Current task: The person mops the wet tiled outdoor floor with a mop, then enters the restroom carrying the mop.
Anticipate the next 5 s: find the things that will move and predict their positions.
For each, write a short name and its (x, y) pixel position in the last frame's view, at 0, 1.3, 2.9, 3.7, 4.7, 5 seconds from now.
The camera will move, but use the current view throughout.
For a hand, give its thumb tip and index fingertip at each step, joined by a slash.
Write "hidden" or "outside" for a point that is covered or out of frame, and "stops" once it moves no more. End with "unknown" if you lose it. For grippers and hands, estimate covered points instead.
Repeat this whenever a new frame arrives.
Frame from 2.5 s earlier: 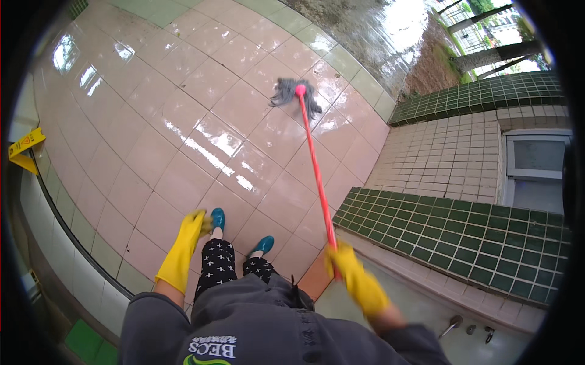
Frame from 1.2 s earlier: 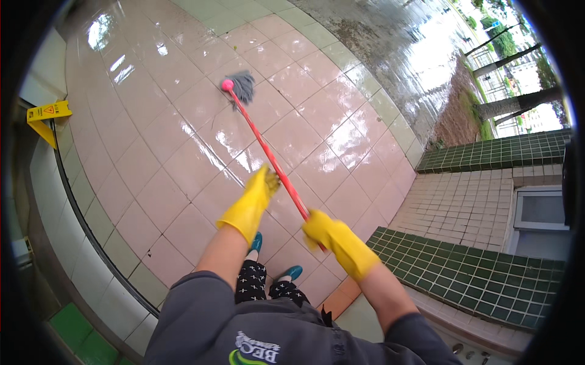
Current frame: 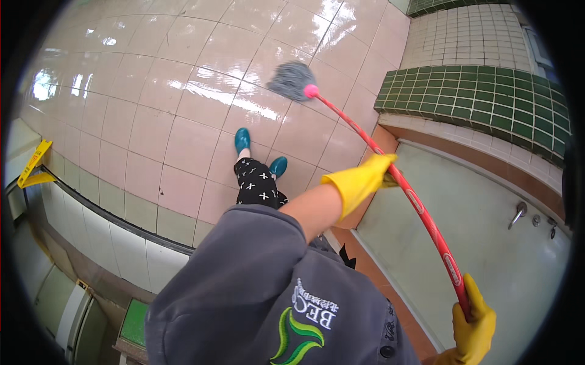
red-handled gray string mop: (364, 136) (104, 153) (141, 276) (244, 302) (246, 215) (127, 198)
left hand: (395, 156)/(395, 164) (123, 149)/(135, 151) (166, 245)/(173, 246) (272, 293)/(276, 303) (282, 170)/(292, 176) (160, 153)/(169, 146)
right hand: (468, 309)/(474, 279) (152, 200)/(154, 191) (203, 352)/(200, 343) outside (280, 362)/(271, 364) (181, 329)/(161, 325)

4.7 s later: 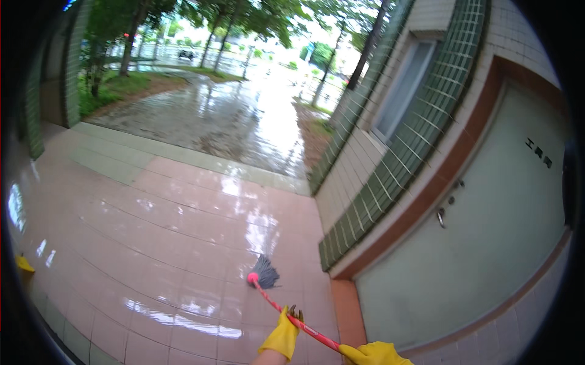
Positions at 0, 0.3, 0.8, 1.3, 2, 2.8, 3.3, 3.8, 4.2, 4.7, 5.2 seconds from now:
red-handled gray string mop: (278, 308) (186, 315) (112, 343) (104, 317) (32, 261) (18, 215) hidden hidden hidden hidden (25, 142)
left hand: (285, 305)/(292, 306) (193, 310)/(200, 306) (126, 333)/(132, 333) (121, 318)/(127, 309) (50, 275)/(51, 274) (28, 246)/(34, 245) (23, 203)/(25, 204) unknown
right hand: (357, 356)/(348, 349) (268, 344)/(252, 336) (172, 340)/(148, 330) (90, 199)/(89, 204) unknown

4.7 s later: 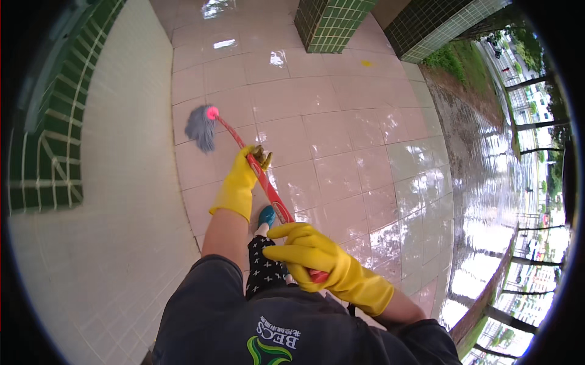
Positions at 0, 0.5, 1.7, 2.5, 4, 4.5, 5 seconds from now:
red-handled gray string mop: (251, 161) (350, 128) (272, 168) (427, 245) (395, 320) (443, 320) (426, 337)
left hand: (250, 145)/(256, 148) (363, 150)/(364, 157) (271, 185)/(271, 195) (419, 255)/(417, 256) (370, 310)/(362, 314) (433, 299)/(431, 298) (412, 334)/(408, 336)
right hand: (292, 255)/(276, 252) (403, 212)/(392, 211) (389, 242)/(377, 250) (454, 315)/(447, 316) outside outside outside

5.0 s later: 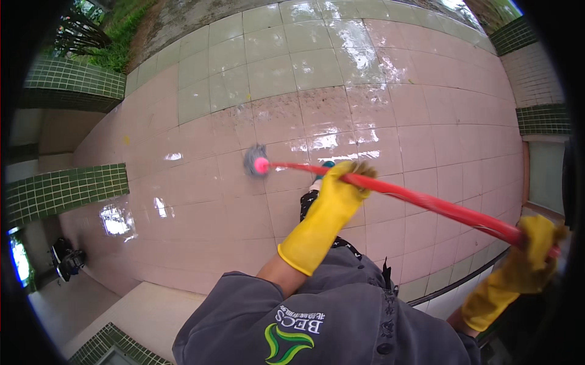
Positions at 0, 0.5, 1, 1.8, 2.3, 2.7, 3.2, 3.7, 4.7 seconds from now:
red-handled gray string mop: (320, 170) (248, 82) (338, 63) (468, 124) (484, 52) (479, 117) (499, 127) (499, 48) (500, 98)
left hand: (348, 160)/(355, 163) (240, 82)/(243, 89) (297, 71)/(310, 69) (434, 131)/(438, 129) (463, 49)/(462, 49) (467, 120)/(469, 121) (465, 136)/(468, 143) (476, 46)/(476, 48) (471, 111)/(468, 117)
right hand: (546, 245)/(536, 247) (287, 165)/(270, 146) (506, 118)/(497, 94) (549, 198)/(551, 194) (559, 118)/(554, 107) (550, 114)/(543, 103) (549, 122)/(550, 120) (541, 83)/(540, 79) (532, 74)/(532, 74)

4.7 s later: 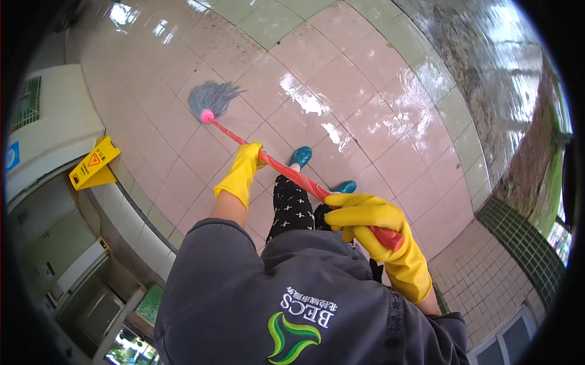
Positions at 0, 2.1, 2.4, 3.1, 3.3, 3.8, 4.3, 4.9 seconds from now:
red-handled gray string mop: (261, 155) (449, 197) (381, 264) (297, 334) (260, 351) (179, 357) (151, 333) (123, 322)
left hand: (260, 140)/(259, 144) (429, 166)/(431, 165) (408, 255)/(410, 257) (302, 331)/(302, 332) (261, 354)/(261, 353) (175, 354)/(174, 353) (149, 331)/(148, 330) (123, 321)/(122, 322)
right hand: (355, 225)/(340, 218) (394, 279)/(392, 281) (292, 305)/(293, 305) (163, 292)/(167, 287) (177, 195)/(183, 196) (125, 256)/(127, 252) (117, 245)/(120, 243) (97, 243)/(99, 241)

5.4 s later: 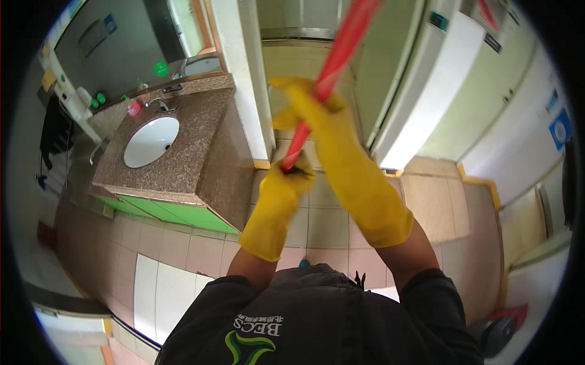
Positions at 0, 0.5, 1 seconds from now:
red-handled gray string mop: (294, 151) (345, 42) (310, 14)
left hand: (294, 158)/(299, 151) (353, 32)/(370, 38) (314, 4)/(328, 7)
right hand: (298, 95)/(288, 92) outside unknown

